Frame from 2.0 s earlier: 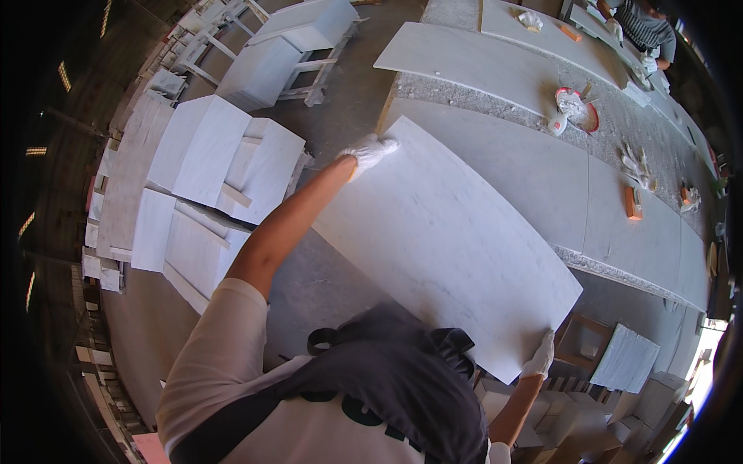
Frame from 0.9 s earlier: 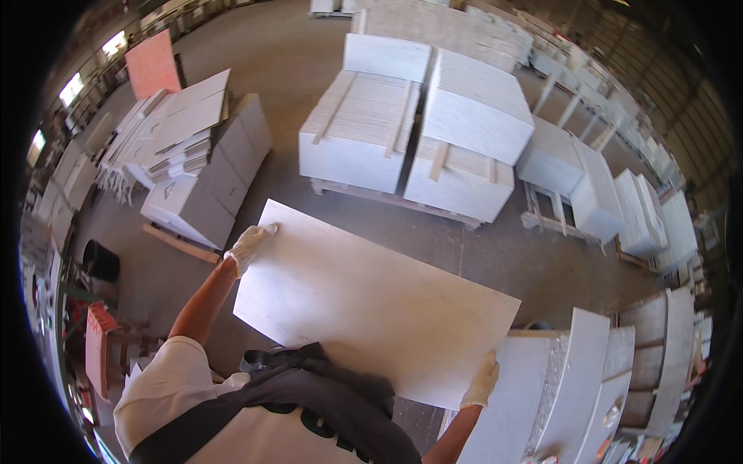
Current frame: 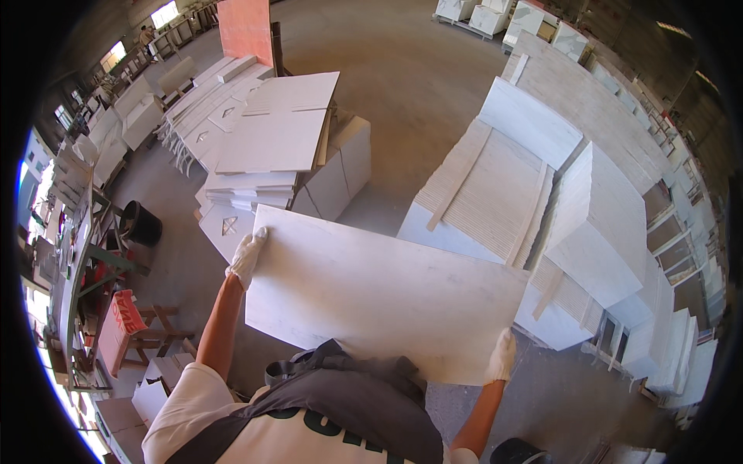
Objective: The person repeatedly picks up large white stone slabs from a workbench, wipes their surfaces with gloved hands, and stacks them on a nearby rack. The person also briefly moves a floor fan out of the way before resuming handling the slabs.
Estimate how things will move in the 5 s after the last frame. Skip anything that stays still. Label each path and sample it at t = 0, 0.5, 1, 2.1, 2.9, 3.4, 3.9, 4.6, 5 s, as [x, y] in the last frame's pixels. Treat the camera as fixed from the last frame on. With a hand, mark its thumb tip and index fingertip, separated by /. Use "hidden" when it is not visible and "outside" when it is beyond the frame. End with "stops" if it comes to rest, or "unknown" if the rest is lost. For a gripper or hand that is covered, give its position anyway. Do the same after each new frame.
white marble slab: [381, 299] [409, 211] [436, 175] [464, 167] [501, 154] [495, 163] [495, 150] [503, 153] [517, 150]
left hand: [263, 230]/[268, 239] [311, 138]/[312, 152] [380, 97]/[380, 109] [455, 95]/[451, 96] [474, 104]/[473, 102] [468, 108]/[468, 109] [459, 99]/[456, 104] [469, 103]/[468, 109] [487, 99]/[486, 104]
right hand: [507, 329]/[500, 329] [527, 234]/[521, 243] [533, 196]/[529, 204] [518, 228]/[523, 249] [543, 193]/[547, 201] [543, 206]/[546, 211] [536, 176]/[538, 185] [545, 173]/[549, 177] [558, 165]/[560, 167]

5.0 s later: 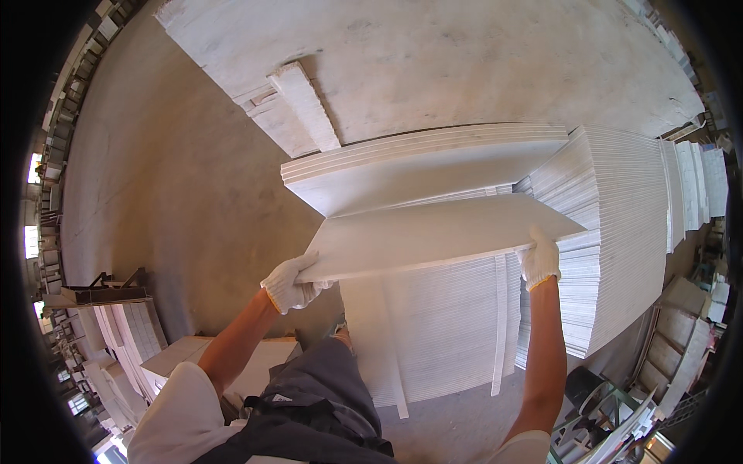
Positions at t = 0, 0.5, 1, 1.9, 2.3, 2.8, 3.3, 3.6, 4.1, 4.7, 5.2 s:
white marble slab: [435, 235] [434, 225] [429, 182] [442, 178] stops
left hand: [316, 252]/[326, 262] [321, 236]/[334, 244] [286, 193]/[329, 201] [414, 457]/[419, 448] [365, 420]/[368, 415] [379, 424]/[389, 417] outside/[426, 463] outside/[456, 462] [525, 437]/[527, 433] [578, 406]/[579, 401] [624, 356]/[619, 353]
right hand: [528, 235]/[530, 225] [534, 201]/[531, 198] [492, 280]/[484, 276] outside/[415, 459] outside outside outside outside [530, 456]/[524, 451] [605, 404]/[600, 402] [664, 340]/[659, 335]

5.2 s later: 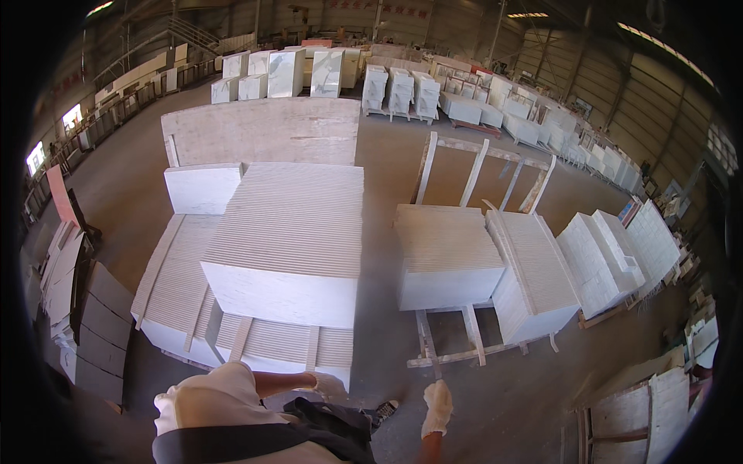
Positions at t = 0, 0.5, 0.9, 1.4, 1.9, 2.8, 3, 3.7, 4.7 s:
white marble slab: [449, 289] [449, 289] [449, 289] [449, 289] [453, 290] [443, 325] [445, 324] [444, 368] [388, 426]
left hand: [343, 396]/[345, 398] [420, 338]/[422, 340] [447, 336]/[446, 332] [426, 297]/[420, 298] [408, 271]/[393, 278] [406, 305]/[404, 304] [405, 308]/[404, 308] [422, 346]/[418, 363] outside
right hand: [443, 386]/[436, 384] [465, 375]/[461, 378] [510, 356]/[510, 357] [510, 309]/[506, 315] [503, 303]/[502, 307] [501, 307]/[505, 304] [496, 302]/[500, 300] [454, 278]/[454, 277] [409, 322]/[411, 315]

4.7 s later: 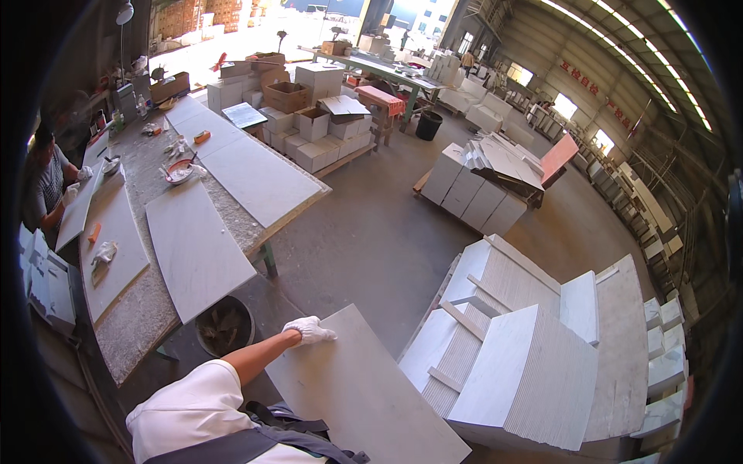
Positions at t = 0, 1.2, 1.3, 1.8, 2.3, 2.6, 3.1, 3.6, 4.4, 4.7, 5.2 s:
white marble slab: [362, 394] [398, 230] [396, 219] [382, 177] [353, 160] [328, 152] [303, 148] [287, 144] [277, 144] stops
left hand: [335, 338]/[319, 332] [369, 175]/[353, 181] [367, 163]/[351, 169] [349, 143]/[332, 150] [316, 138]/[305, 145] [290, 133]/[276, 140] [268, 132]/[254, 141] [258, 125]/[245, 135] [241, 129]/[228, 140] stops
right hand: [450, 455]/[446, 462] [474, 258]/[473, 272] [471, 242]/[469, 257] [440, 178]/[442, 191] [395, 143]/[397, 154] [371, 133]/[374, 144] [336, 120]/[339, 130] [316, 114]/[320, 123] [309, 113]/[313, 123] stops

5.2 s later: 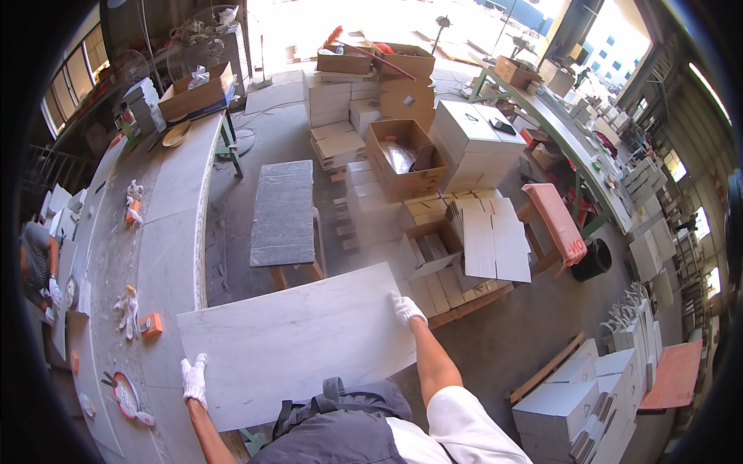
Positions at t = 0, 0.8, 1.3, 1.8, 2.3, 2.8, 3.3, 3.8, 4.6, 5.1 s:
white marble slab: [300, 343] [277, 351] [251, 349] [233, 331] [223, 294] [225, 269] [207, 274] [187, 276] [198, 265] [209, 260]
left hand: [202, 356]/[185, 359] [201, 364]/[188, 371] [182, 372]/[180, 381] [173, 366]/[171, 378] [172, 339]/[173, 358] [167, 304]/[171, 322] [157, 320]/[161, 334] [145, 330]/[152, 345] [143, 332]/[146, 338] [146, 316]/[146, 322]
right hand: [390, 292]/[397, 304] [384, 283]/[388, 294] [353, 263]/[358, 266] [302, 232]/[310, 235] [274, 200]/[283, 212] [284, 189]/[296, 199] [261, 186]/[272, 194] [241, 182]/[249, 190] [240, 193]/[255, 202] [259, 194]/[275, 203]

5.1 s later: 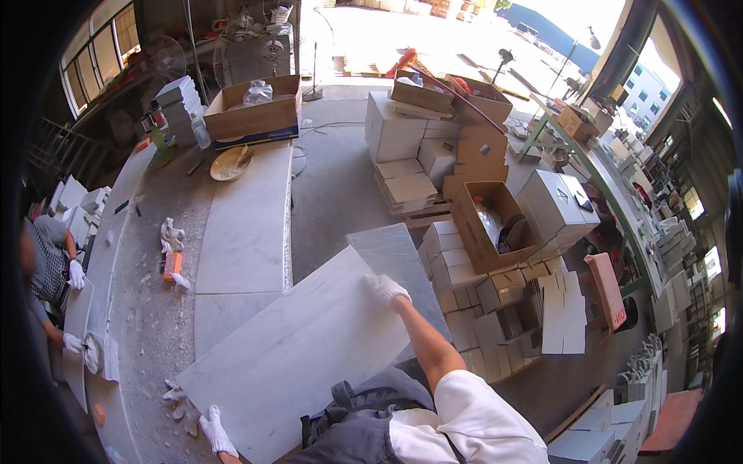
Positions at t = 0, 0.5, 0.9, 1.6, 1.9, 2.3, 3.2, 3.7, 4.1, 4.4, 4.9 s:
white marble slab: [300, 354] [284, 357] [260, 349] [267, 300] [267, 305] [264, 307] [248, 303] [248, 290] [246, 286] [248, 283] [257, 286]
left hand: [211, 408]/[207, 409] [214, 416]/[211, 416] [220, 411]/[219, 417] [249, 389]/[257, 399] [258, 397]/[268, 407] [256, 396]/[267, 409] [247, 398]/[259, 409] [227, 408]/[230, 423] [261, 309]/[238, 309] [279, 261]/[261, 256] [261, 281]/[246, 283]
right hand: [365, 277]/[376, 284] [351, 268]/[363, 272] [324, 245]/[335, 247] [289, 207]/[303, 202] [280, 211]/[293, 204] [309, 207]/[318, 209] [292, 202]/[297, 208] [288, 202]/[299, 213] [288, 201]/[298, 212] [292, 205]/[304, 213] [305, 230]/[301, 238]

